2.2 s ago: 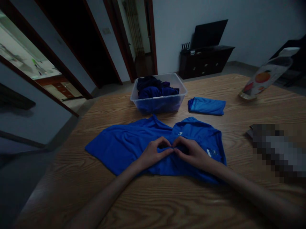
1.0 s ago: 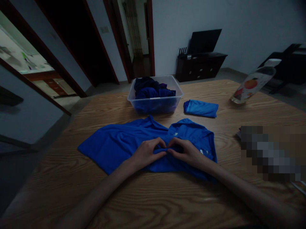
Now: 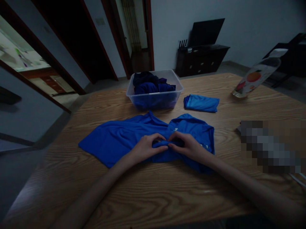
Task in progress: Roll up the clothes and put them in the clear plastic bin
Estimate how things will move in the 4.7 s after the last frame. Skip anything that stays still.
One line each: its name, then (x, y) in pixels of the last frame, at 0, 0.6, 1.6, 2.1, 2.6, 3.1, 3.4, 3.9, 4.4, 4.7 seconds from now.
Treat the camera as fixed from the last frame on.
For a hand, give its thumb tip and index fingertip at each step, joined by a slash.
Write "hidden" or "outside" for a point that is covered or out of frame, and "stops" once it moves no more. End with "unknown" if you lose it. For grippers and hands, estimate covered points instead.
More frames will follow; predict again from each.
left hand: (167, 147)/(167, 141) (166, 146)/(167, 142) (167, 148)/(167, 144) (167, 149)/(167, 146) (166, 149)/(165, 149) (166, 157)/(166, 149) (165, 155)/(166, 151) (166, 153)/(162, 148) (166, 151)/(165, 150) (166, 151)/(166, 148)
right hand: (170, 145)/(169, 143) (169, 144)/(168, 141) (170, 148)/(169, 144) (169, 148)/(167, 144) (169, 152)/(167, 148) (168, 152)/(167, 149) (169, 152)/(166, 150) (168, 150)/(167, 151) (169, 151)/(168, 147) (169, 151)/(168, 147)

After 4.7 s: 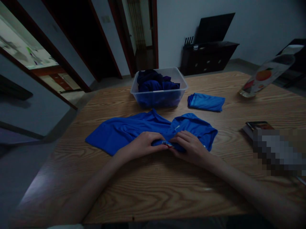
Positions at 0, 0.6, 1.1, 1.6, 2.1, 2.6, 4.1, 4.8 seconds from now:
left hand: (168, 148)/(168, 145) (166, 145)/(163, 148) (165, 143)/(163, 150) (166, 145)/(164, 151) (167, 147)/(165, 150) (168, 146)/(165, 150) (169, 148)/(166, 150) (170, 153)/(166, 153)
right hand: (172, 148)/(170, 144) (171, 147)/(170, 144) (170, 147)/(169, 142) (171, 149)/(168, 143) (171, 148)/(169, 144) (172, 148)/(170, 143) (172, 150)/(171, 148) (170, 154)/(170, 151)

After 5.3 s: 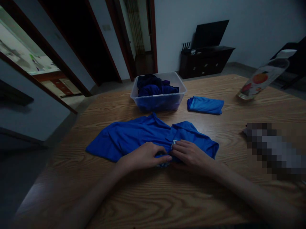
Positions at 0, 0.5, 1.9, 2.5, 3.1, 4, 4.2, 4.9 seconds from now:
blue T-shirt with white print: (154, 137) (154, 137) (156, 137) (155, 137) (155, 141) (157, 142) stops
left hand: (172, 159)/(167, 159) (171, 162)/(167, 160) (174, 162)/(171, 158) (166, 163)/(166, 156) (172, 163)/(169, 161) (173, 166)/(166, 165) (173, 161)/(171, 164) (172, 165)/(172, 164)
right hand: (172, 162)/(172, 157) (172, 165)/(172, 158) (176, 161)/(173, 152) (176, 162)/(175, 155) (177, 164)/(172, 155) (177, 165)/(178, 161) (178, 165)/(175, 158) (175, 167)/(177, 163)

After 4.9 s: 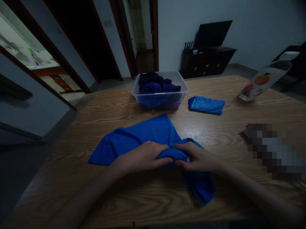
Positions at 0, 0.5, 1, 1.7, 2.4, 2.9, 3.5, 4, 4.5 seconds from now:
blue T-shirt with white print: (160, 140) (159, 141) (160, 143) (166, 157) (163, 153) (163, 156) (166, 161) (163, 156) (164, 160)
left hand: (173, 162)/(173, 161) (175, 157)/(166, 166) (175, 161)/(172, 165) (176, 168)/(172, 164) (177, 161)/(171, 164) (176, 167)/(175, 168) (174, 173)/(172, 171) (176, 166)/(171, 169) unknown
right hand: (176, 164)/(178, 161) (176, 161)/(176, 158) (175, 164)/(172, 154) (177, 169)/(177, 163) (175, 162)/(173, 151) (177, 170)/(171, 155) (175, 171)/(168, 157) (173, 165)/(172, 153) (178, 173)/(172, 161)

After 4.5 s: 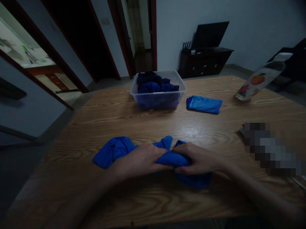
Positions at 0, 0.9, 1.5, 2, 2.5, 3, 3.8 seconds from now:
blue T-shirt with white print: (163, 159) (161, 151) (161, 153) (158, 150) (164, 157) (163, 167) (158, 156)
right hand: (176, 172)/(171, 160) (174, 160)/(171, 150) (174, 163)/(170, 155) (173, 157)/(173, 148) unknown

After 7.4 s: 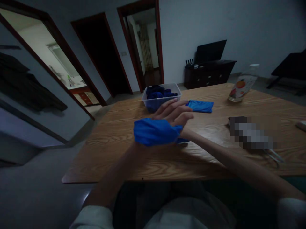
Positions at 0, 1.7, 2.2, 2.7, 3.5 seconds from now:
blue T-shirt with white print: (159, 132) (163, 118) (160, 123) (154, 125) (158, 119)
left hand: (185, 120)/(194, 118) (170, 110)/(169, 134) (156, 105)/(164, 125) (175, 130)/(174, 126) (141, 95)/(145, 106)

